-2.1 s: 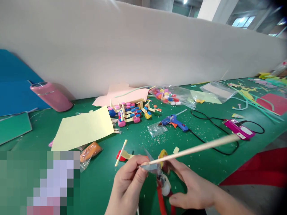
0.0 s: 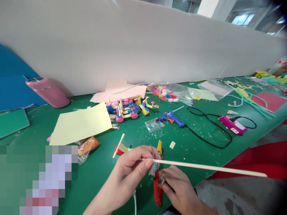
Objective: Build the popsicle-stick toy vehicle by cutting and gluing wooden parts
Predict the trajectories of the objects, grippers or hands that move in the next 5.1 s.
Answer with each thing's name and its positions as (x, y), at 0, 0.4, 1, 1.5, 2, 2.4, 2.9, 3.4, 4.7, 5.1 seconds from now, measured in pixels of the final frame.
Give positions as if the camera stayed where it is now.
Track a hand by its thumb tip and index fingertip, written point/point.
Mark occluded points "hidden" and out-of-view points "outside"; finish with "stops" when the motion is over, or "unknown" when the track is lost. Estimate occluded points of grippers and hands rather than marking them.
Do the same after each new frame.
scissors with red and yellow handles: (157, 173) (158, 171) (159, 158) (157, 157) (158, 157) (160, 159) (161, 161) (162, 164) stops
long wooden stick: (205, 168) (207, 168) (172, 122) (151, 124) (152, 127) (154, 127) (156, 128) (162, 126) (162, 127) (159, 127)
left hand: (152, 159)/(156, 171) (156, 162)/(160, 173) (135, 151)/(139, 157) (138, 146)/(141, 155) (139, 149)/(143, 152) (141, 152)/(146, 152) (143, 152)/(147, 158) (144, 154)/(148, 157) (144, 147)/(146, 159) (144, 155)/(147, 163)
right hand: (163, 184)/(155, 179) (159, 183)/(163, 151) (159, 171)/(152, 150) (163, 176)/(155, 165) (166, 169)/(158, 167) (169, 190)/(159, 173) (168, 184)/(157, 167) (165, 189)/(156, 171) (167, 194)/(162, 174) (167, 185)/(158, 170)

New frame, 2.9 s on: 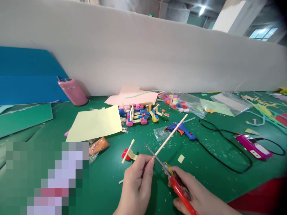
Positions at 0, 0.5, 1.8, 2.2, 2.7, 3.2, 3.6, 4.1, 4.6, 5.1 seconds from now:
scissors with red and yellow handles: (170, 175) (171, 178) (172, 179) (172, 179) (173, 178) (175, 181) (172, 179) stops
long wooden stick: (169, 138) (176, 138) (175, 138) (172, 138) (174, 139) (174, 139) (170, 138) stops
left hand: (154, 162)/(157, 169) (156, 165)/(160, 169) (155, 157)/(156, 170) (155, 165)/(158, 175) (156, 162)/(156, 177) (154, 167)/(158, 175) (152, 166)/(155, 161) (152, 164)/(154, 161) (154, 166)/(160, 176) (155, 160)/(160, 174)
right hand: (177, 203)/(165, 181) (174, 208)/(164, 185) (175, 214)/(171, 190) (176, 205)/(166, 184) (171, 197)/(165, 180) (174, 198)/(169, 185) (174, 205)/(166, 188) (176, 210)/(173, 195) (169, 198)/(171, 186) (171, 196)/(172, 187)

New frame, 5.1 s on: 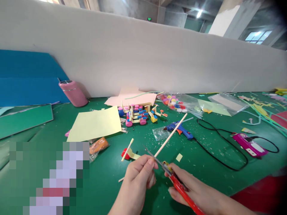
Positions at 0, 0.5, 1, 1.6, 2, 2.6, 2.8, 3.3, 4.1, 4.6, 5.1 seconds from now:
scissors with red and yellow handles: (171, 176) (172, 178) (173, 179) (172, 178) (173, 181) (173, 182) (172, 180) (171, 182) (182, 157) (185, 156) (185, 156)
long wooden stick: (169, 137) (169, 139) (171, 140) (169, 140) (171, 142) (170, 143) (169, 141) (168, 149) (166, 159) (154, 169) (156, 161)
left hand: (154, 157)/(158, 170) (156, 165)/(158, 178) (155, 163)/(156, 178) (155, 165)/(157, 179) (155, 167)/(157, 182) (159, 170)/(158, 185) (156, 169)/(157, 183) unknown
right hand: (169, 192)/(170, 184) (172, 198)/(168, 183) (172, 200)/(171, 185) (170, 197)/(166, 180) (174, 204)/(171, 185) (177, 199)/(172, 186) (175, 203)/(171, 185) outside/(164, 168) (188, 160)/(185, 148) (157, 169)/(152, 167) (158, 160)/(156, 162)

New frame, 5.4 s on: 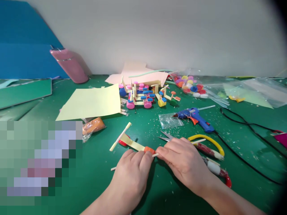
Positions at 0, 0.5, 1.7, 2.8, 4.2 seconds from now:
scissors with red and yellow handles: (203, 155) (203, 155) (203, 155) (203, 155) (177, 162)
long wooden stick: (157, 155) (157, 155) (162, 166) (138, 178) hidden
short wooden stick piece: hidden hidden hidden (151, 146) (146, 145)
left hand: (148, 160)/(153, 162) (148, 161)/(153, 162) (149, 172)/(156, 181) (149, 154)/(151, 170) (145, 154)/(153, 167)
right hand: (160, 154)/(159, 156) (160, 155)/(158, 158) (164, 167)/(163, 169) (171, 149)/(162, 144) (189, 185)/(185, 148)

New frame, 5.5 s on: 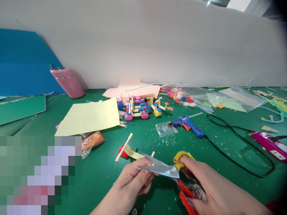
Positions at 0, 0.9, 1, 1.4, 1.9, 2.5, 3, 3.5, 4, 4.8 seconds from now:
scissors with red and yellow handles: (179, 176) (179, 175) (179, 175) (180, 175) (179, 176) (183, 165) (184, 171) (185, 177) (185, 178) (185, 181)
long wooden stick: hidden hidden hidden hidden hidden (153, 168) (155, 170) (159, 173) (159, 172) (159, 174)
short wooden stick piece: (153, 155) (153, 156) (153, 156) (152, 156) (151, 154) (153, 157) (150, 157) (155, 160) (154, 160) (154, 165)
left hand: (154, 167)/(158, 180) (152, 167)/(159, 180) (152, 167)/(159, 180) (151, 168)/(154, 183) (152, 166)/(156, 179) (152, 167)/(158, 183) (155, 173)/(161, 181) (153, 176)/(161, 177) (154, 176)/(163, 171) (155, 179)/(161, 179)
right hand: (184, 197)/(177, 176) (186, 192)/(177, 171) (187, 192)/(177, 172) (186, 193)/(177, 171) (182, 199)/(176, 170) (181, 184)/(175, 170) (191, 197)/(178, 173) (195, 207)/(178, 170) (195, 208)/(177, 169) (192, 202)/(179, 172)

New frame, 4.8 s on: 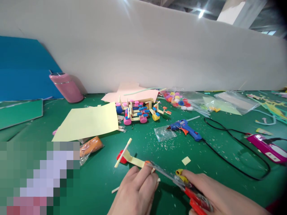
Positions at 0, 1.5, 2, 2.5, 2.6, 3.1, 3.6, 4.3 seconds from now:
scissors with red and yellow handles: (185, 186) (186, 155) (190, 159) stops
long wooden stick: (159, 180) hidden (92, 194) (104, 178) stops
short wooden stick piece: (153, 170) (88, 158) (91, 175) (94, 191) (100, 198) (152, 150) (153, 154) (155, 156)
short wooden stick piece: (116, 189) (116, 189) (116, 189) (121, 189) (122, 189) (159, 157) (161, 156) (158, 160)
left hand: (155, 185)/(161, 185) (100, 172)/(101, 175) (100, 177)/(101, 170) (96, 204)/(100, 191) (101, 208)/(105, 202) (154, 152)/(157, 161) (153, 156)/(160, 164) (157, 161)/(160, 171)
right hand: (192, 208)/(178, 178) (189, 161)/(187, 148) (135, 196)/(126, 200) (119, 208)/outside (129, 190)/(125, 195) (159, 152)/(160, 152) (163, 150)/(165, 153) (156, 155)/(158, 158)

